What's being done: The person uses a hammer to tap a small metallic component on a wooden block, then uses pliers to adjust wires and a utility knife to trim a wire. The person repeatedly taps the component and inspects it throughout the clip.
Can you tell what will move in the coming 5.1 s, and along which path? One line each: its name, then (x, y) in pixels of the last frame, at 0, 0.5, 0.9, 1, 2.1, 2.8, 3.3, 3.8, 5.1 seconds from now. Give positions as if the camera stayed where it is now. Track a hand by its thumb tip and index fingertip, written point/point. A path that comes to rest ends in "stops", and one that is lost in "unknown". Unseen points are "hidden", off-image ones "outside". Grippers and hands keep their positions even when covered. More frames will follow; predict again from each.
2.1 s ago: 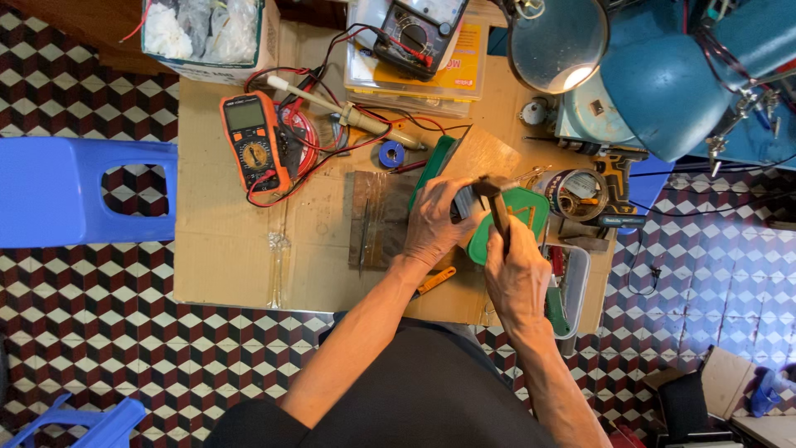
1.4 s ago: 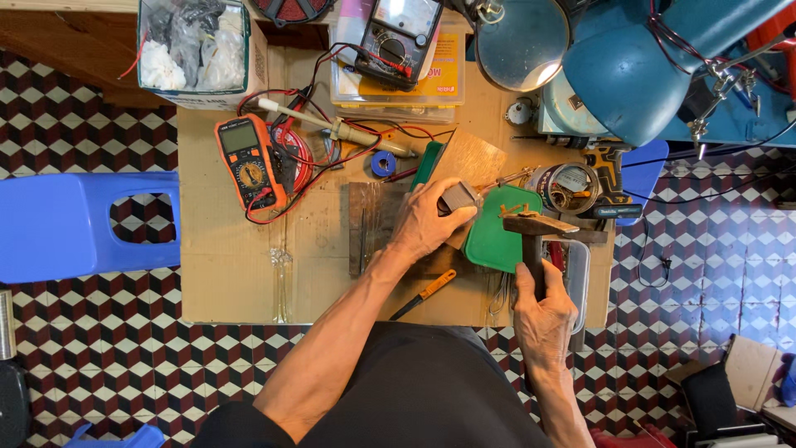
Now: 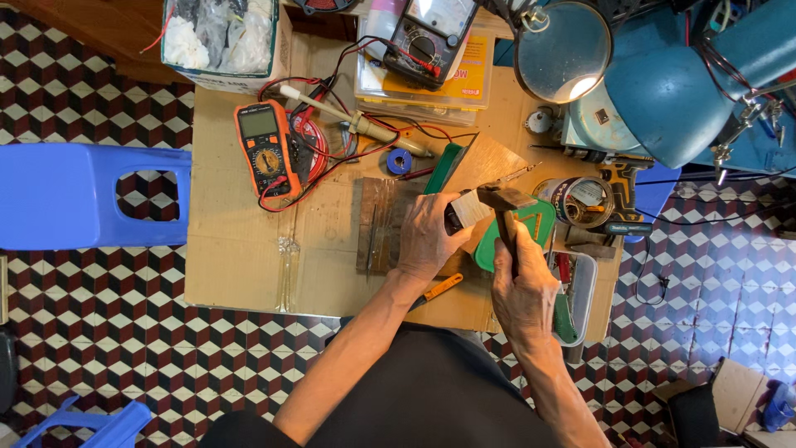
hammer with wooden handle: (506, 228) (519, 237) (512, 222) (512, 218) (530, 241) (505, 235) (513, 238) (502, 241) (550, 293)
small metal transformer with copper leads: (466, 210) (467, 211) (466, 208) (467, 209) (466, 209) (467, 212) (468, 213) (465, 214) (501, 225)
left hand: (470, 227)/(454, 198) (470, 227)/(455, 197) (472, 222)/(455, 200) (470, 225)/(453, 200) (469, 225)/(461, 192) (485, 225)/(472, 194) (484, 225)/(468, 195) (481, 227)/(470, 194) (504, 254)/(487, 211)
right hand: (502, 243)/(516, 220) (513, 256)/(522, 232) (507, 245)/(517, 222) (506, 240)/(519, 216) (523, 262)/(536, 239) (504, 251)/(513, 227) (508, 256)/(523, 231) (499, 255)/(510, 231) (541, 305)/(552, 297)

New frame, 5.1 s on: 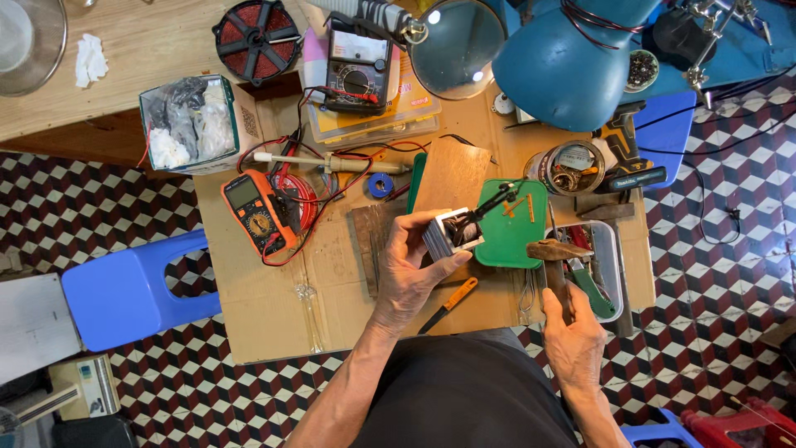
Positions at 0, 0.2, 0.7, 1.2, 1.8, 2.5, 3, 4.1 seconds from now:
hammer with wooden handle: (556, 279) (557, 277) (555, 272) (514, 250) (503, 263) (489, 259) (480, 263) (484, 230)
small metal transformer with copper leads: (454, 233) (460, 229) (443, 219) (449, 217) (454, 213) (449, 217) (451, 212) (458, 209)
left hand: (464, 261)/(440, 222) (467, 252)/(443, 217) (467, 215)/(431, 203) (439, 227)/(422, 204) (443, 248)/(425, 240) (445, 236)/(446, 204) (448, 233)/(445, 202) (451, 224)/(439, 199)
right hand: (548, 294)/(561, 282) (550, 291)/(561, 279) (551, 286)/(562, 273) (499, 276)/(516, 239) (491, 281)/(514, 246) (486, 260)/(477, 252) (474, 267)/(470, 256) (470, 257)/(488, 224)

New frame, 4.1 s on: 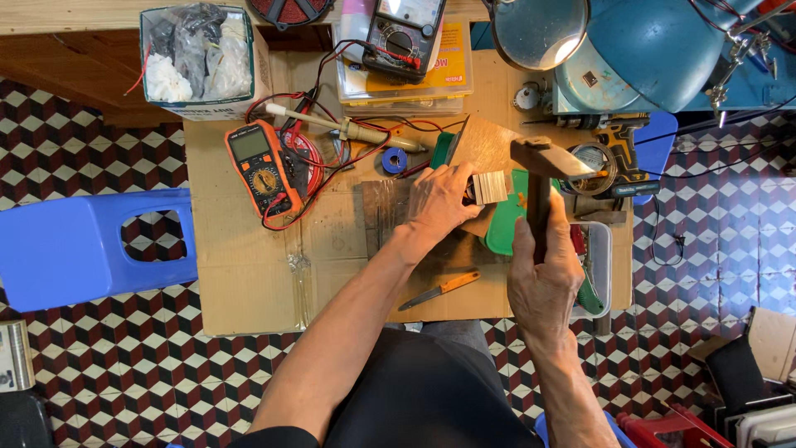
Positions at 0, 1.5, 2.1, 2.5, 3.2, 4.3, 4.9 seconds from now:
hammer with wooden handle: (539, 202) (510, 211) (499, 227) (511, 215) (501, 223) (524, 207) (504, 208)
small metal transformer with copper leads: (488, 188) (479, 189) (485, 184) (480, 188) (482, 181) (477, 183) (465, 186)
right hand: (520, 227)/(544, 196) (504, 231)/(514, 200) (497, 241)/(510, 214) (504, 240)/(519, 212) (498, 244)/(508, 215) (519, 230)/(534, 200) (505, 224)/(512, 199)

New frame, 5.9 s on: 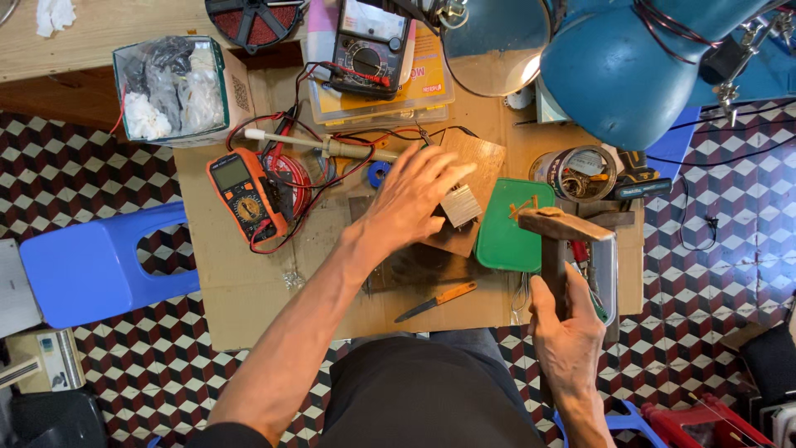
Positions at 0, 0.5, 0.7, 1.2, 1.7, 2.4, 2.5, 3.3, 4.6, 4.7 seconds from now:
hammer with wooden handle: (555, 261) (545, 261) (543, 255) (539, 250) (541, 241) (541, 242) (539, 242) (523, 207) (544, 255) (545, 253)
small metal transformer with copper leads: (459, 205) (462, 208) (465, 208) (464, 204) (458, 203) (459, 198) (458, 199) (457, 201) (478, 210) (480, 209)
left hand: (438, 220)/(468, 167) (477, 227)/(441, 195) (474, 227)/(443, 188) (478, 214)/(450, 172) (468, 218)/(456, 183) (465, 218)/(461, 178) (462, 218)/(463, 178) (459, 221)/(460, 180) (481, 209)/(472, 193) (483, 206)/(475, 194)
right hand: (537, 286)/(550, 263) (528, 275)/(534, 271) (528, 271)/(532, 265) (526, 270)/(533, 269) (529, 258)/(537, 256) (528, 260)/(532, 265) (527, 261)/(531, 266) (514, 235)/(529, 201) (536, 266)/(549, 250) (534, 265)/(549, 248)

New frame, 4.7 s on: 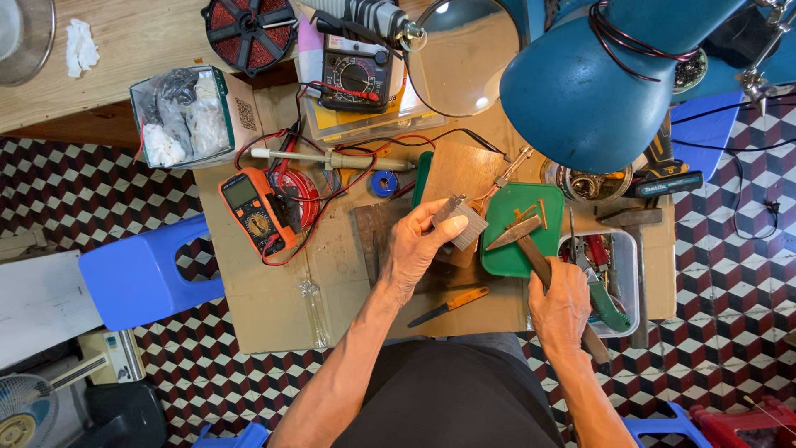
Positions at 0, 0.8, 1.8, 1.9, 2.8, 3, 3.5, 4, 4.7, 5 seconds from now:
hammer with wooden handle: (539, 263) (547, 277) stops
small metal transformer with copper leads: (460, 221) (476, 215) (472, 215) (469, 217) (461, 221) (460, 221) (462, 219) (448, 210) stops
left hand: (459, 221)/(459, 204) (464, 200)/(481, 206) (457, 196)/(474, 199) (453, 194)/(475, 202) (444, 198)/(473, 209) (444, 198)/(474, 210) (441, 198)/(469, 206) (471, 221)/(448, 193) (466, 221)/(439, 188) (463, 223)/(438, 186)
right hand: (533, 272)/(549, 254) (512, 221)/(504, 212) (507, 215)/(501, 204) (504, 215)/(497, 204) (492, 211)/(484, 202) (491, 211)/(483, 202) (492, 211)/(485, 204) (483, 212)/(469, 197) stops

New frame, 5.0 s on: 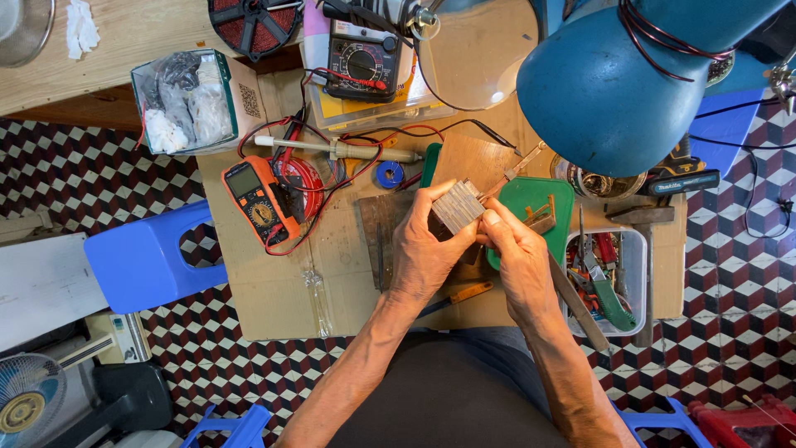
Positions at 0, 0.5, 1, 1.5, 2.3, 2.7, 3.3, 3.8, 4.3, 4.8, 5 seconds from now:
hammer with wooden handle: (560, 281) (560, 281) (560, 281) (560, 281) (560, 281) (560, 281) (560, 281) (560, 281) (560, 265) (563, 262) (575, 262)
small metal transformer with copper leads: (458, 208) (455, 212) (450, 212) (464, 224) (461, 228) (461, 228) (461, 228) (461, 228) (461, 228) (461, 228) (474, 229)
green-handled utility knife: (607, 299) (607, 299) (607, 299) (607, 299) (602, 317) (597, 300) (628, 281) (640, 301) (656, 328) stops
left hand: (475, 223)/(451, 185) (468, 227)/(451, 189) (454, 232)/(447, 192) (468, 243)/(467, 207) (397, 282)/(356, 237) (387, 368)/(362, 349) (401, 364)/(399, 363) (399, 370)/(411, 380) (403, 379)/(402, 379) (458, 267)/(429, 208) (486, 262)/(478, 206)
right hand: (492, 215)/(481, 195) (484, 219)/(474, 202) (551, 278)/(537, 275) (525, 351)/(516, 352) (603, 320)/(609, 312) (590, 308)/(596, 294) (614, 281)/(628, 279) (620, 274)/(617, 264) (560, 294)/(560, 278) (575, 293)/(597, 278) (560, 281)/(587, 258)

